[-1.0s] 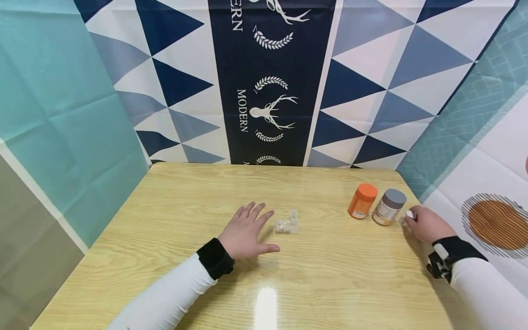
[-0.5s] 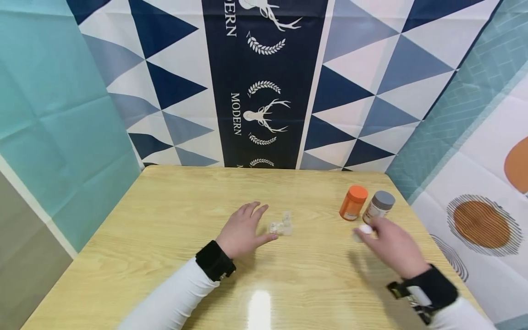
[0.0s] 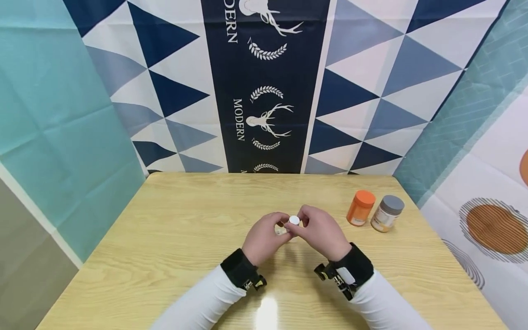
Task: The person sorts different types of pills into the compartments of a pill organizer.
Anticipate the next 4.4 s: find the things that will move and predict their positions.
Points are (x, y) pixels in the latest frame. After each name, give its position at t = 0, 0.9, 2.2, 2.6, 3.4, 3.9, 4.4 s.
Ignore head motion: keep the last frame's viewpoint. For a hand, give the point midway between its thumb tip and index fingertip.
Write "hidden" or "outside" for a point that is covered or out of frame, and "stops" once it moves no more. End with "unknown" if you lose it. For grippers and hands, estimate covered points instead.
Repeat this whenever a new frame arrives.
small white bottle cap: (295, 220) (291, 220) hidden hidden (311, 234) hidden hidden
right hand: (302, 226) (293, 222) (319, 231) (321, 236) (315, 223) (292, 220) (293, 218)

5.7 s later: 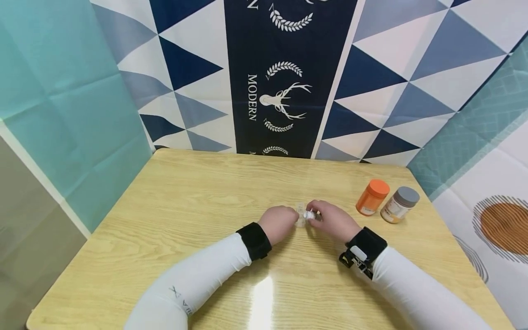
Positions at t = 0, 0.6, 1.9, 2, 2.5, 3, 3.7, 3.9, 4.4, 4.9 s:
small white pill bottle: (310, 215) (308, 216) (308, 218) (309, 218) (316, 215) (311, 209) (302, 207) stops
left hand: (299, 221) (299, 220) (300, 222) (300, 222) (302, 225) (321, 211) (315, 207) stops
right hand: (316, 216) (313, 218) (315, 219) (315, 219) (321, 216) (318, 209) (323, 204) (331, 211) (330, 223) (325, 216)

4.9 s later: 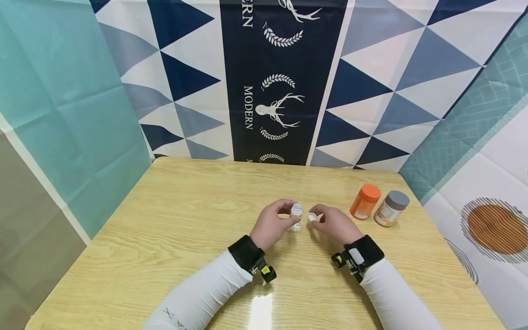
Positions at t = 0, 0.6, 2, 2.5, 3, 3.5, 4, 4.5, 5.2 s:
small white pill bottle: (296, 212) (298, 215) (301, 218) (303, 219) (302, 218) (302, 217) (301, 217) (359, 238) (404, 224)
small white bottle cap: (313, 217) (306, 210) (304, 213) (307, 215) (305, 214) (305, 213) (304, 212) (362, 233) (407, 219)
left hand: (308, 210) (310, 215) (313, 215) (313, 216) (312, 214) (313, 217) (312, 217) (292, 224) (278, 222)
right hand: (319, 219) (312, 210) (311, 212) (313, 218) (311, 215) (311, 216) (310, 215) (366, 235) (415, 220)

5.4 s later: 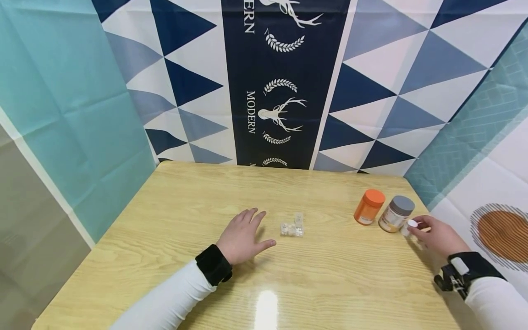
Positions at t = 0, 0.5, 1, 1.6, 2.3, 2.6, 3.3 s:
left hand: (278, 227) (286, 228) (299, 232) (296, 231) (297, 230) (297, 230) (304, 232)
right hand: (420, 225) (402, 242) (332, 227) (305, 214) (304, 228) stops

